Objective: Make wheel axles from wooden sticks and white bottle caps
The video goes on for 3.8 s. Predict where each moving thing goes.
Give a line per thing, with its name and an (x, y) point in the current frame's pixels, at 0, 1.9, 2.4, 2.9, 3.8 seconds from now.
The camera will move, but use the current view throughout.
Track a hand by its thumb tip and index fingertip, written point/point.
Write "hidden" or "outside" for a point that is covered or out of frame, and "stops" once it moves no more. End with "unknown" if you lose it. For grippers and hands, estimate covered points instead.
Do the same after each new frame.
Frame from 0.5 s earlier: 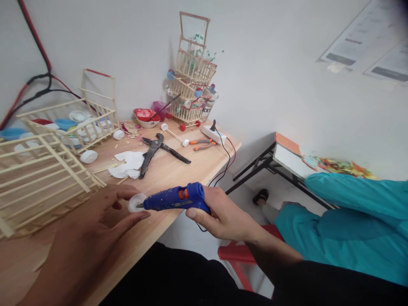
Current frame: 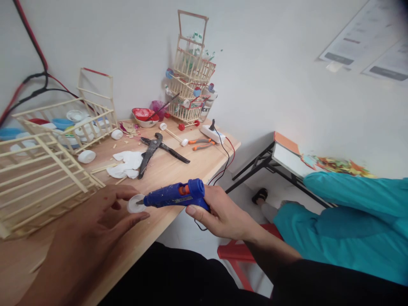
blue hot glue gun: (178, 195) (185, 190) (182, 185) (180, 186) (179, 190)
left hand: (144, 203)/(134, 194) (145, 208)/(136, 196) (146, 212)/(137, 198) (141, 211)/(137, 202) (145, 213)/(137, 200)
right hand: (184, 211)/(185, 209) (192, 208)/(190, 209) (190, 199)/(200, 206) (188, 203)/(185, 200) (186, 209)/(187, 203)

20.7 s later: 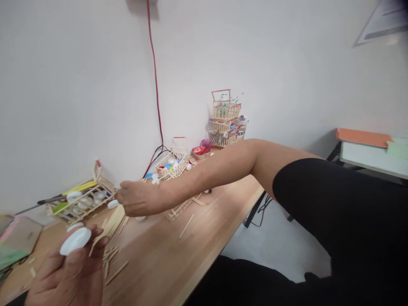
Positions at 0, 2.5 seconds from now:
white bottle cap: (75, 241) (148, 203)
left hand: (84, 240)/(85, 234) (150, 209)/(142, 198)
right hand: (128, 202)/(137, 210) (150, 177)/(154, 184)

